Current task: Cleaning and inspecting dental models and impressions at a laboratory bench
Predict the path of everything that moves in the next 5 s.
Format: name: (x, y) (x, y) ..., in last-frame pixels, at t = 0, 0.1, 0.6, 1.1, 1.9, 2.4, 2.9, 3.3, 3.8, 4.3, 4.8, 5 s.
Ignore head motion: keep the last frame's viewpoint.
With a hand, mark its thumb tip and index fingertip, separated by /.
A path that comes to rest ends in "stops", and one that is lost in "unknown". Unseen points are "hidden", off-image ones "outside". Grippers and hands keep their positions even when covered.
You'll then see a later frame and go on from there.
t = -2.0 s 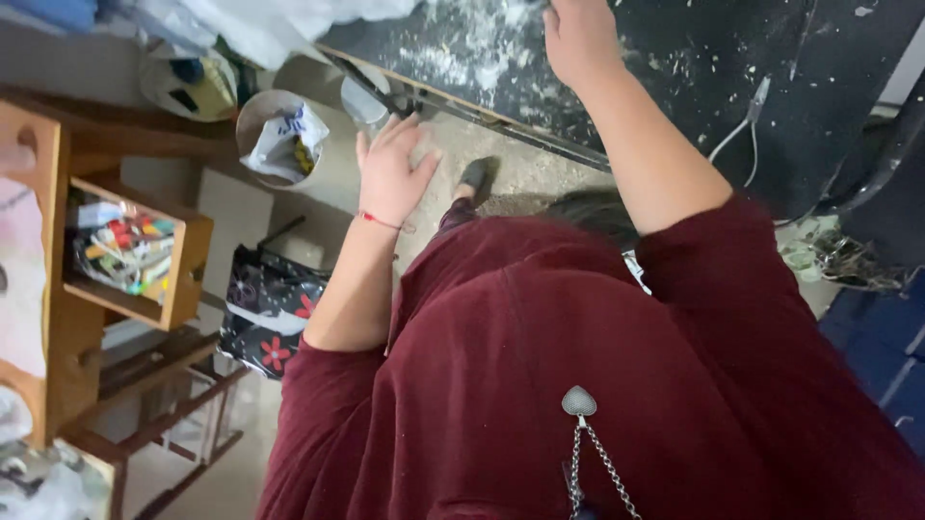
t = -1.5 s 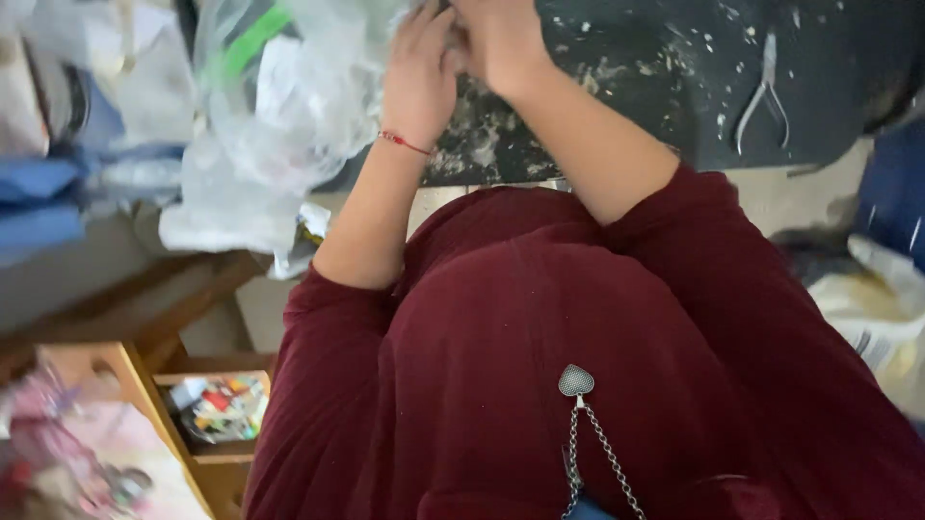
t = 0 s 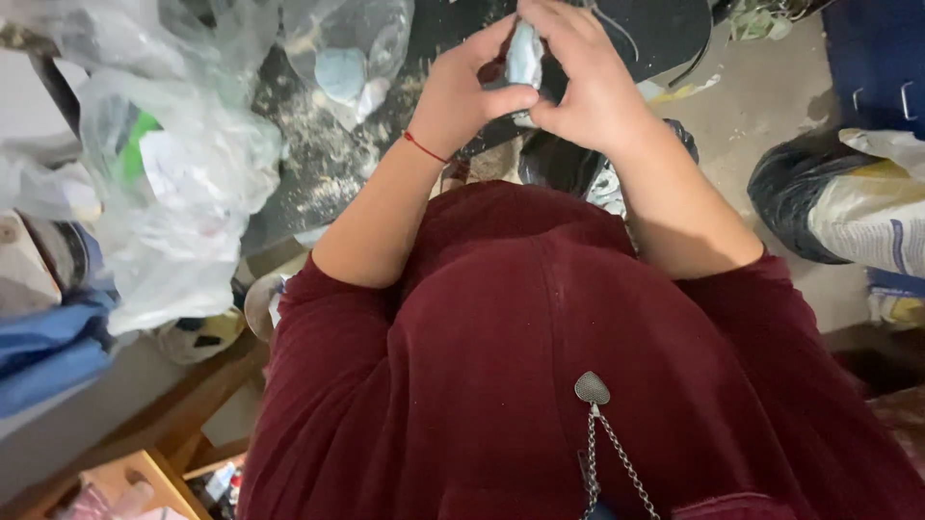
light blue horseshoe-shaped dental cast: (520, 55) (505, 29) (480, 40) (468, 45) (455, 50) (418, 54) (437, 55) (449, 71) (452, 70) (422, 58) (406, 51) (437, 67)
perforated metal lower impression tray: (536, 52) (523, 24) (483, 20) (467, 28) (470, 26) (510, 41) (496, 35) (480, 28) stops
white curved piece of impression material: hidden hidden hidden hidden (471, 45) (436, 44) (455, 49) (467, 62) (467, 50) (512, 31) (500, 72) (500, 72)
white ragged scrap of impression material: hidden hidden hidden hidden hidden hidden hidden hidden hidden (458, 52) (441, 42) (464, 43)
left hand: (530, 95)/(522, 13) (524, 76)/(526, 6) (496, 56)/(498, 18) (492, 68)/(486, 32) (480, 67)/(472, 27) (446, 83)/(433, 12) (470, 91)/(439, 15) (481, 106)/(456, 29) (484, 104)/(451, 26) (463, 101)/(426, 9) (442, 93)/(406, 9) (459, 98)/(443, 26)
right hand: (532, 90)/(525, 2) (522, 74)/outside (499, 76)/(497, 31) (498, 67)/(490, 31) (497, 42)/(484, 20) (540, 32)/(522, 24) (447, 87)/(458, 43) (466, 88)/(468, 62) (480, 51)/(476, 43) (524, 6)/(510, 43) (501, 36)/(486, 20) (454, 87)/(471, 23)

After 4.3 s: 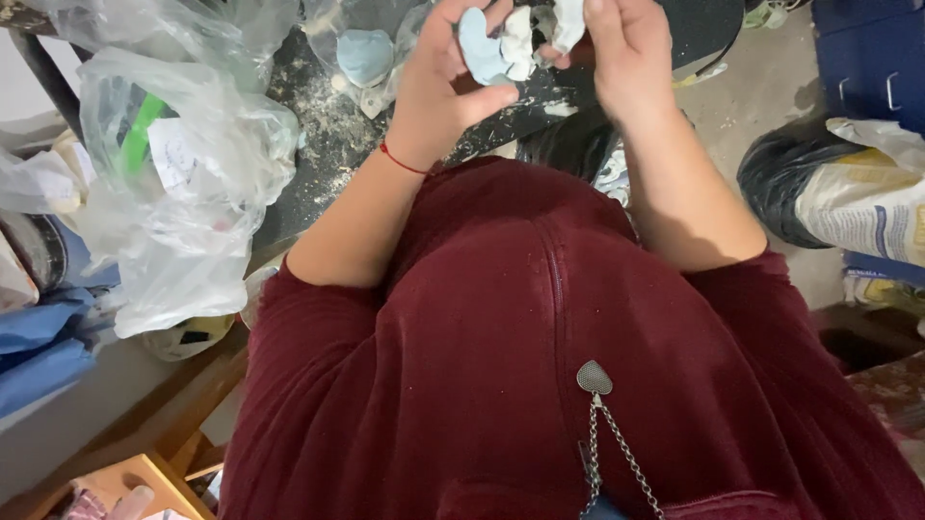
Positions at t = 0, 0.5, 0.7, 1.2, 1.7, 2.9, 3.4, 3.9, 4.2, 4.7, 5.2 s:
light blue horseshoe-shaped dental cast: (478, 49) (469, 41) (491, 58) (509, 74) (502, 57) (494, 62) (500, 60) (500, 41) (520, 51) (460, 36) (487, 34)
white curved piece of impression material: (568, 22) (535, 63) stops
white ragged scrap of impression material: (517, 43) (508, 33) (521, 34) (533, 44) (538, 31) (542, 62) (563, 77) (703, 93) (706, 197) hidden hidden
left hand: (517, 95)/outside (502, 86)/outside (509, 91)/(502, 15) (515, 107)/(524, 34) (510, 93)/(508, 11) (504, 105)/(494, 0) (499, 93)/(502, 12) (505, 77)/outside (476, 43)/(468, 6) (431, 0)/(427, 2) (461, 20)/(461, 16)
right hand: outside/(562, 34) (553, 27)/(537, 9) (506, 80)/(530, 13) (532, 70)/(538, 19) (564, 36)/(531, 16) (585, 36)/(562, 11) (546, 80)/(544, 63) (697, 101)/(702, 98) (699, 176)/(700, 179) (645, 150)/(645, 162) (538, 83)/(546, 54)

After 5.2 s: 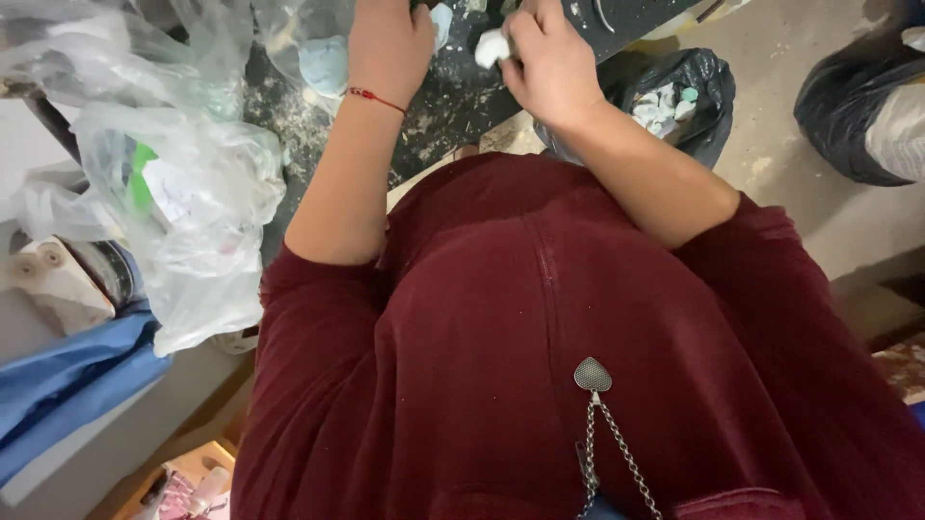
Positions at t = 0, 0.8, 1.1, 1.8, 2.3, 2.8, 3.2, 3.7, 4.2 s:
light blue horseshoe-shaped dental cast: (439, 23) (396, 20) stops
perforated metal lower impression tray: hidden (614, 41) (721, 119) (783, 180) (801, 173) (821, 173) (816, 178) (769, 97) hidden
left hand: (415, 10)/(416, 4) (604, 16)/(607, 35) (724, 94)/(710, 114) (796, 166)/(829, 157) (805, 170)/(779, 164) (815, 178)/(791, 173) (751, 173)/(823, 142) unknown
right hand: (507, 64)/(508, 33) (680, 111)/(679, 87) (720, 105)/(732, 105) (807, 188)/(800, 166) (803, 186)/(777, 176) (817, 180)/(803, 183) (809, 186)/(824, 190) (763, 106)/(767, 99) (798, 117)/(787, 138)

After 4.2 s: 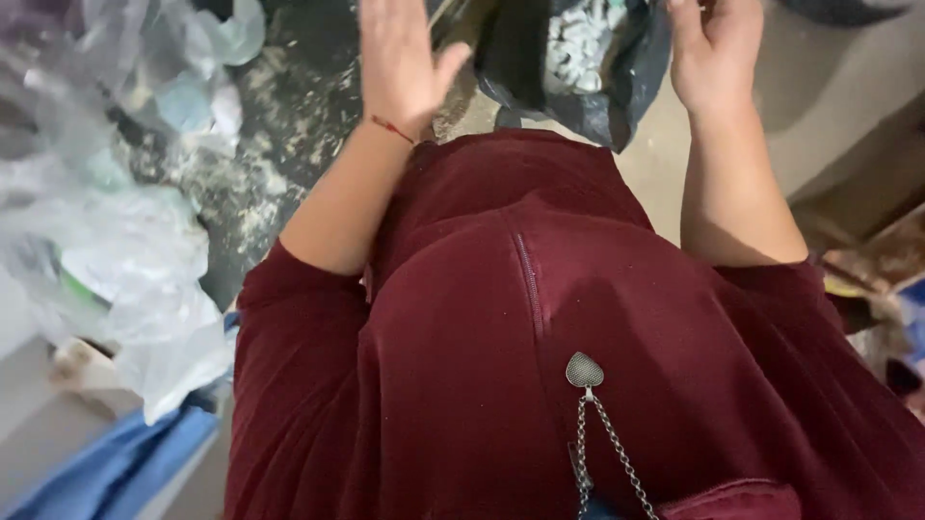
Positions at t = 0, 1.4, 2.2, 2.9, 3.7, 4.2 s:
light blue rounded dental cast: (184, 103) hidden (174, 132) (199, 66) (279, 62) (225, 67)
metal upper impression tray: hidden hidden (226, 141) (236, 42) outside outside
white rounded dental impression: hidden hidden hidden (234, 49) (303, 39) outside
left hand: (486, 55)/outside (220, 125)/(175, 92) (208, 154)/(155, 105) (286, 84)/(198, 14) (351, 89)/(280, 10) (257, 95)/(223, 18)
right hand: outside/(681, 10) (328, 57)/(313, 50) (266, 148)/(241, 127) (225, 42)/(213, 24) outside/(284, 14) outside

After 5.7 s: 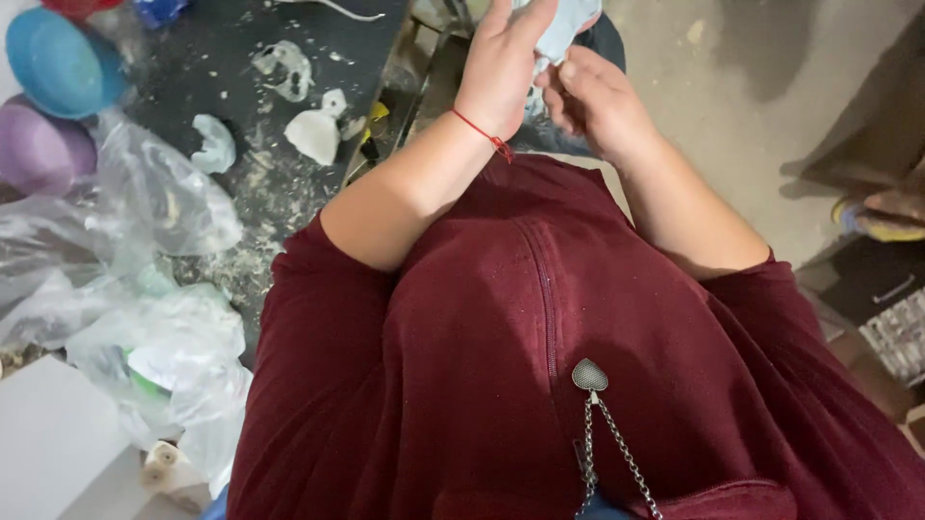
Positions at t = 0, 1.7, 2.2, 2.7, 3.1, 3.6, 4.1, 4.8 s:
light blue rounded dental cast: (561, 23) (257, 236) stops
metal upper impression tray: (330, 110) (211, 208) (190, 247) (228, 213) (470, 136) (603, 92) (601, 78) (602, 92)
white rounded dental impression: (312, 136) (224, 191) (210, 226) (278, 167) (492, 100) (597, 90) (590, 95) (598, 88)
thin metal plaster knife: hidden hidden hidden hidden (572, 90) (647, 95) (610, 109) hidden
left hand: outside (229, 187)/(228, 155) (212, 213)/(222, 188) (275, 156)/(292, 138) (502, 88)/(506, 71) (611, 63)/(623, 68) (615, 65)/(622, 83) (563, 64)/(610, 69)
right hand: (564, 63)/(546, 81) (269, 146)/(280, 155) unknown

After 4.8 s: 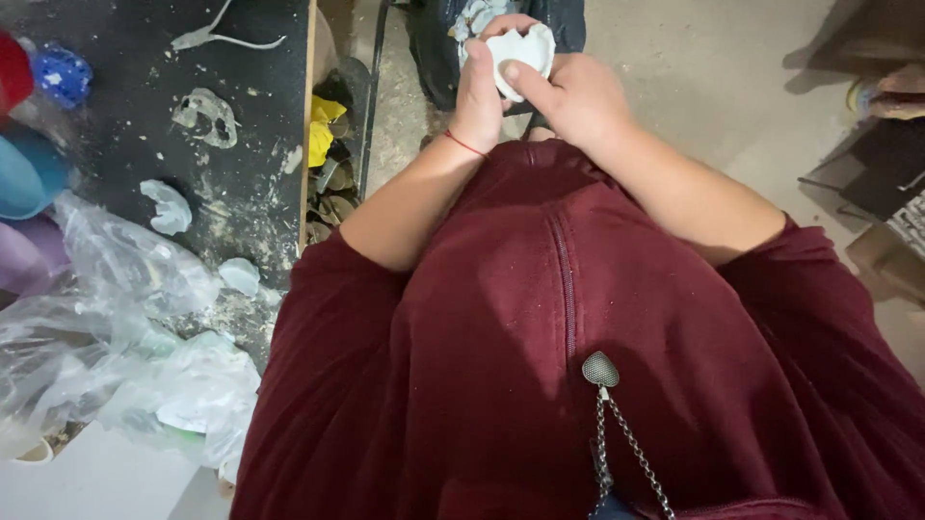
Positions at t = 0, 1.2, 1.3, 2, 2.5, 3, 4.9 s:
metal upper impression tray: (512, 75) (480, 24) (484, 34) (498, 26) outside outside (153, 98)
thin metal plaster knife: hidden (536, 36) (529, 44) hidden hidden outside (161, 66)
left hand: (472, 45)/(532, 30) (489, 20)/(486, 24) (491, 36)/(485, 35) (485, 4)/(491, 26) outside outside (66, 128)/(48, 107)
right hand: (510, 67)/(546, 106) (548, 64)/(538, 63) (539, 69)/(534, 69) (572, 29)/(569, 25) outside outside (172, 109)/(186, 89)

